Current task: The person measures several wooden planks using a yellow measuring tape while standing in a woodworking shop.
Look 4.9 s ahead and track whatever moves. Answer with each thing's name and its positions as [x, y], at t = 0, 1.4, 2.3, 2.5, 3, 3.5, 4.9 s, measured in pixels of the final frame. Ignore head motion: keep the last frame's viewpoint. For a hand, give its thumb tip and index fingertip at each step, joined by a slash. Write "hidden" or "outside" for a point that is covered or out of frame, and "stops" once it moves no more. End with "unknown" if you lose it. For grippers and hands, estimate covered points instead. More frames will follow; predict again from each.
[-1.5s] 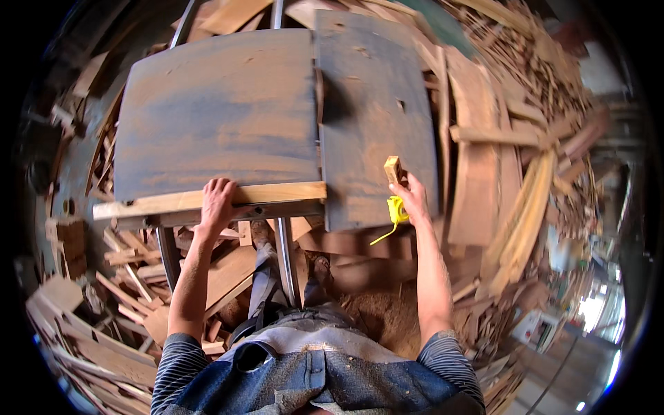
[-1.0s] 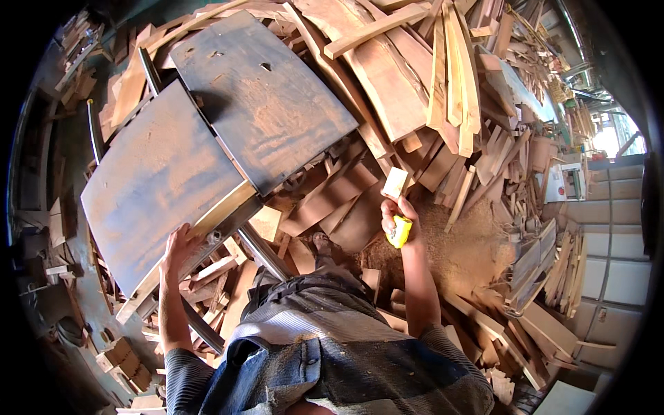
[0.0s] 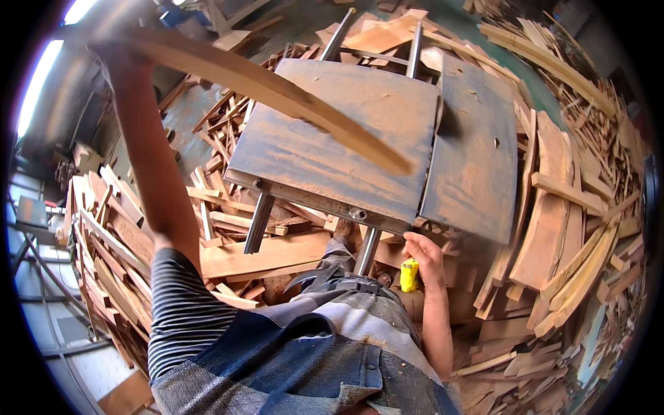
yellow tape measure: [410, 275] [468, 264] [487, 263] [501, 269] [504, 274] [485, 262] [483, 179]
pale wooden plank: [239, 75] [382, 207] [395, 214] [403, 220] [404, 236] [384, 225] [412, 133]
sliding metal saw table: [337, 140] [337, 140] [337, 140] [337, 140] [337, 140] [337, 140] [366, 76]
left hand: [106, 37]/[121, 30] [362, 205]/[361, 194] [375, 224]/[379, 206] [383, 221]/[387, 205] [387, 221]/[389, 211] [368, 225]/[364, 199] [381, 132]/[377, 114]
right hand: [408, 242]/[406, 235] [474, 242]/[476, 247] [485, 246]/[492, 229] [500, 251]/[507, 235] [505, 257]/[509, 240] [485, 251]/[489, 234] [483, 164]/[485, 151]

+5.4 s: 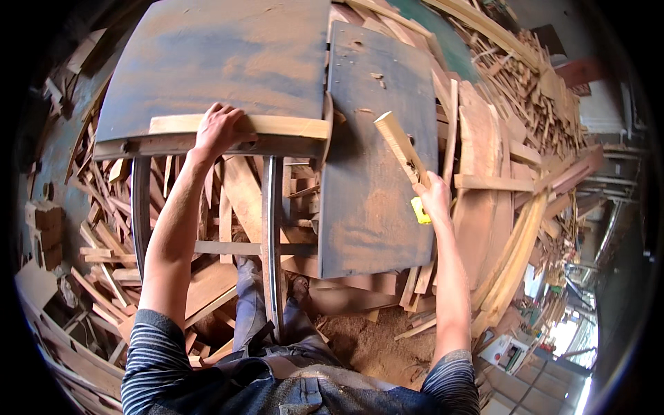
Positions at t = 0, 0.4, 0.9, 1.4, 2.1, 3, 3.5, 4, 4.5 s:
yellow tape measure: [420, 211] [429, 287] [405, 320] [289, 368] [348, 360] [330, 390] [367, 376] [434, 331] [450, 298]
pale wooden plank: [242, 124] [237, 174] [233, 250] [233, 272] [235, 270] [325, 328] [456, 352] hidden hidden
wooden offcut with a knot: [403, 150] [430, 248] [410, 300] [44, 234] hidden hidden hidden hidden hidden
sliding metal saw table: [223, 62] [221, 98] [193, 167] [181, 194] [199, 186] [209, 177] stops
left hand: [250, 135]/[242, 113] [244, 186]/[234, 163] [253, 265]/[236, 242] [258, 286]/[242, 263] [244, 286]/[237, 261] [319, 351]/[329, 337] [381, 400]/[392, 399] [313, 350]/[311, 345] [299, 345]/[295, 338]
right hand: [416, 186]/[423, 175] [441, 253]/[429, 250] [418, 305]/[416, 295] [273, 363]/[283, 290] [356, 350]/[348, 344] [328, 372]/[336, 365] [386, 370]/[387, 367] [453, 319]/[449, 318] [468, 294]/[465, 289]

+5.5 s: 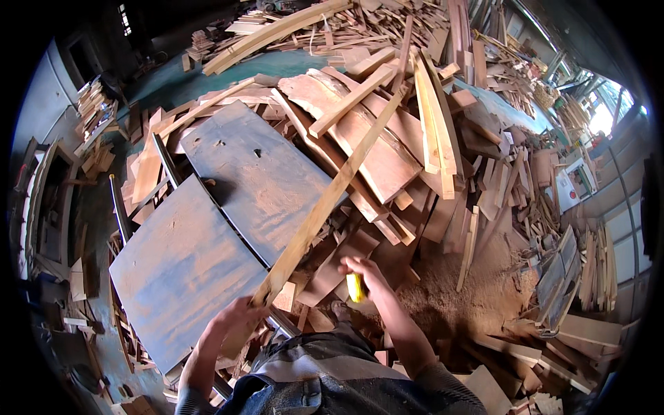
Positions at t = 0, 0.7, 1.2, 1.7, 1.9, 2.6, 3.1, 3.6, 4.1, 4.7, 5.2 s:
yellow tape measure: [355, 286] [290, 272] [323, 269] [349, 239] [340, 241] [332, 251] [324, 258] [298, 237] [270, 203] [286, 194] [394, 238]
long knotty wooden plank: [320, 213] [260, 270] [248, 274] [225, 302] [218, 309] [215, 324] [210, 324] [191, 297] [170, 262] [154, 257] [167, 308]
short dark-streaked offcut: hidden hidden hidden hidden hidden hidden hidden hidden hidden [257, 184] [380, 211]
sliding metal saw table: [185, 272] [185, 272] [185, 272] [185, 272] [185, 272] [185, 272] [184, 273] [174, 255] [158, 225] [154, 217] [174, 255]
left hand: [263, 317]/[260, 312] [201, 353]/[177, 328] [198, 328]/[195, 316] [186, 344]/[180, 331] [184, 350]/[181, 336] [241, 320]/[223, 307] [239, 319]/[220, 314] [218, 293]/[198, 290] [194, 258]/[178, 256] [189, 245]/[173, 242] [213, 282]/[197, 279]
right hand: [347, 259]/[343, 261] [279, 252]/[280, 256] [319, 238]/[309, 238] [338, 217]/[342, 220] [324, 223]/[330, 228] [320, 247]/[313, 232] [312, 251]/[304, 237] [286, 229]/[278, 216] [258, 196]/[252, 184] [268, 189]/[272, 177] [381, 219]/[385, 225]

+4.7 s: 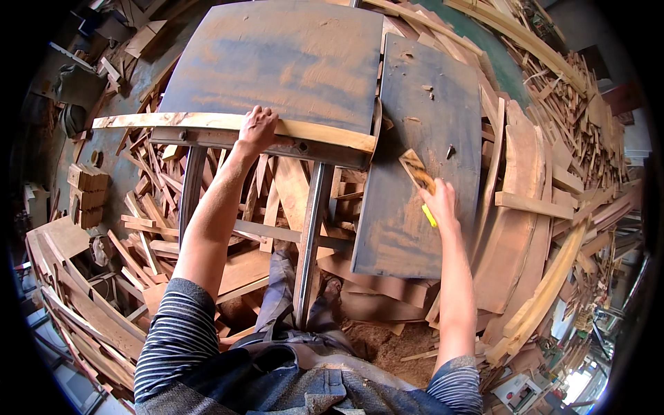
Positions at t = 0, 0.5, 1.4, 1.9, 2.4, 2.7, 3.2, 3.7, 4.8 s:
yellow tape measure: [428, 215] [437, 327] [376, 287] [370, 311] [360, 339] [407, 363] [446, 383] [437, 388] [442, 383]
long knotty wooden plank: [237, 122] [205, 185] [197, 239] [199, 256] [201, 270] [226, 249] [294, 270] [301, 277] [310, 237]
short dark-streaked offcut: [417, 171] [455, 302] hidden hidden hidden hidden hidden hidden hidden
sliding metal saw table: [275, 67] [257, 129] [245, 178] stops
left hand: [289, 143]/[273, 121] [277, 205]/[263, 186] [269, 263]/[261, 252] [255, 276]/[229, 267] [190, 239]/[196, 242] [235, 243]/[237, 229] [332, 317]/[322, 307] [356, 310]/[336, 311] [374, 273]/[348, 277]
right hand: [421, 190]/[434, 183] [449, 309]/[443, 310] [367, 266]/[369, 259] [363, 292]/[368, 280] [363, 319]/[364, 310] [415, 345]/[435, 313] [466, 372]/[459, 368] [461, 378]/[456, 372] [469, 376]/[469, 364]

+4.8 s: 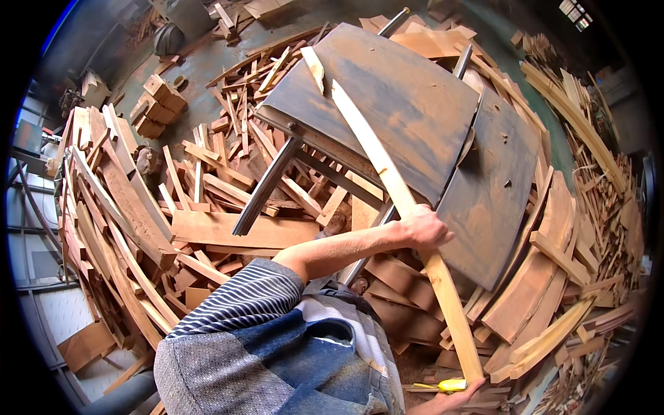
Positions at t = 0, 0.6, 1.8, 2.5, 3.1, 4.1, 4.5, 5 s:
yellow tape measure: [452, 385] [435, 346] [453, 327] [431, 326] [395, 303] [408, 323] [404, 311] [407, 305]
long knotty wooden plank: [403, 199] [366, 165] [377, 184] [346, 213] [300, 108] [399, 231] [357, 257] [372, 261]
sliding metal saw table: [379, 109] [379, 109] [362, 133] [349, 164] stops
left hand: [448, 237]/[425, 237] [388, 151]/[375, 158] [353, 195]/[347, 185] [318, 178]/[323, 184] [304, 25]/[304, 25] [350, 229]/[364, 214] [360, 265]/[368, 258] [346, 267]/[360, 245]
right hand: [484, 377]/[480, 372] [463, 321]/[457, 314] [460, 306]/[474, 293] [437, 307]/[452, 293] [407, 279]/[415, 273] [426, 303]/[431, 300] [409, 296]/[426, 279] [411, 282]/[415, 272]

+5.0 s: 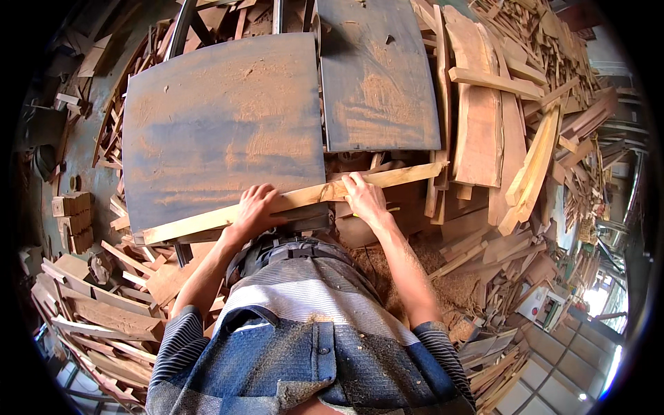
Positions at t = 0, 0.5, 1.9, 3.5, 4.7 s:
yellow tape measure: [362, 215] [363, 207] hidden [390, 172] [287, 160]
long knotty wooden plank: [299, 198] [298, 194] [332, 168] [322, 146] [267, 137]
sliding metal saw table: [223, 130] [223, 130] [228, 101] [224, 86] [224, 79]
left hand: [280, 220]/[277, 192] [242, 227]/[230, 203] [256, 188]/[247, 167] [257, 164]/[247, 142] [242, 150]/[235, 127]
right hand: [350, 191]/[348, 180] [364, 185]/[357, 173] [394, 170]/[393, 159] [391, 148]/[389, 134] [284, 132]/[285, 126]

